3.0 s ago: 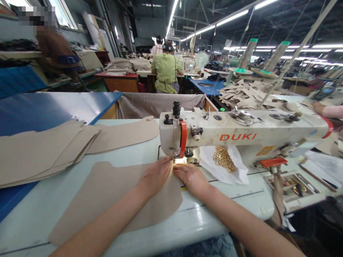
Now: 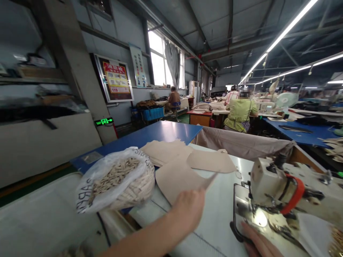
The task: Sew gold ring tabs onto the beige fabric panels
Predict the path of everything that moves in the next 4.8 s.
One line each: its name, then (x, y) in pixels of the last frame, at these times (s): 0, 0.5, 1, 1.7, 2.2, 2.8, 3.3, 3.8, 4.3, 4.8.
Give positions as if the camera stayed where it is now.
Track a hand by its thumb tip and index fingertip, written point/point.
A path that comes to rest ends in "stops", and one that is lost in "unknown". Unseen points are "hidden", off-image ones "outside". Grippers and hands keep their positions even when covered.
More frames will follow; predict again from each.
beige fabric panel: (180, 180) (192, 206) (193, 210) (193, 209) (194, 210) (193, 210) (191, 195) stops
small beige fabric tab: hidden hidden hidden (131, 164) (127, 172) (125, 172) (218, 230) (257, 232) (232, 195) (232, 196)
left hand: (193, 200)/(199, 200) (207, 238)/(209, 235) (125, 178)/(128, 180) (127, 167)/(129, 166) (125, 176)/(127, 179) (122, 171)/(123, 174) (212, 225)/(213, 228) (251, 225)/(249, 230) (232, 197)/(230, 198) (231, 196)/(230, 199)

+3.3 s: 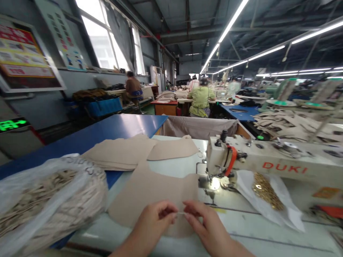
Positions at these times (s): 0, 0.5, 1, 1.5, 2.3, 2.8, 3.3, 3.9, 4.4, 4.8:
small beige fabric tab: (180, 213) (211, 200) (193, 177) (193, 177) (193, 178) (197, 185) (204, 205) (203, 209) (200, 211) (201, 215)
small gold ring: hidden hidden hidden hidden hidden (247, 195) (208, 207) (205, 209) (204, 213) (205, 216)
left hand: (173, 212)/(175, 214) (206, 197)/(206, 201) (193, 178)/(193, 179) (192, 178)/(193, 180) (193, 178)/(193, 180) (198, 187)/(199, 189) (201, 207)/(205, 213) (201, 210)/(204, 218) (201, 205)/(200, 209) (207, 215)/(203, 215)
right hand: (189, 214)/(183, 209) (221, 205)/(217, 207) (257, 187)/(254, 189) (254, 185)/(253, 189) (254, 183)/(251, 184) (249, 197)/(248, 198) (210, 208)/(210, 206) (209, 210)/(204, 212) (204, 212)/(204, 213) (204, 213)/(205, 214)

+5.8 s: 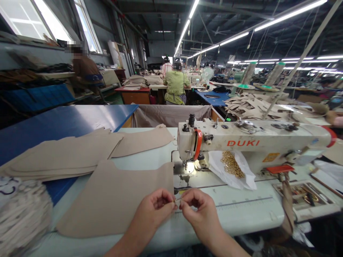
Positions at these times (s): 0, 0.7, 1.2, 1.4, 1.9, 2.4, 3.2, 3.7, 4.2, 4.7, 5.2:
beige fabric panel: (117, 196) (117, 196) (117, 196) (116, 197) (120, 216) (122, 216) (123, 214) stops
small beige fabric tab: (177, 204) (177, 203) (182, 201) (184, 202) (175, 179) (175, 178) (177, 178) (177, 179) (177, 182) hidden hidden
small gold ring: (176, 203) (176, 201) (176, 201) (179, 201) (170, 180) hidden hidden hidden hidden hidden hidden
left hand: (177, 205)/(172, 204) (176, 202)/(174, 202) (167, 180)/(168, 172) (163, 175)/(165, 168) (168, 187)/(169, 178) (173, 180)/(176, 184) (174, 179)/(176, 184) (174, 180)/(176, 185) (174, 179)/(177, 184) stops
right hand: (182, 204)/(183, 210) (178, 203)/(179, 204) (185, 202)/(184, 210) (187, 201)/(186, 208) (177, 182)/(179, 184) (178, 182)/(178, 183) (183, 184)/(180, 185) (183, 187)/(181, 185) (182, 196)/(177, 192) (185, 202)/(183, 199) (178, 199)/(177, 200)

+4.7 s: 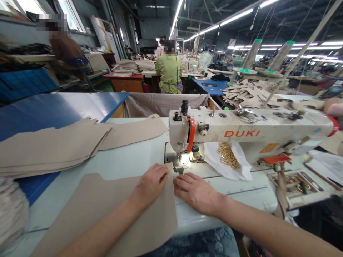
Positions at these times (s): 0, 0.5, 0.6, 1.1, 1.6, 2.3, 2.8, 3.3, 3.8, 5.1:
beige fabric panel: (110, 212) (111, 211) (110, 211) (112, 209) (111, 211) (111, 211) (119, 203) (133, 185) (135, 181) (130, 188)
left hand: (167, 173)/(170, 177) (169, 172)/(172, 177) (169, 172)/(172, 176) (170, 171)/(173, 176) (170, 171)/(172, 176) (170, 172)/(172, 175) (174, 170)/(178, 171) (180, 161)/(183, 162) (180, 158)/(182, 159) (177, 166)/(183, 163)
right hand: (178, 196)/(176, 193) (170, 193)/(170, 194) (171, 193)/(170, 193) (170, 192)/(170, 192) (170, 192)/(170, 192) (171, 182)/(171, 181) (176, 181)/(176, 179) (182, 169)/(181, 169) (182, 167)/(180, 167) (181, 174)/(180, 173)

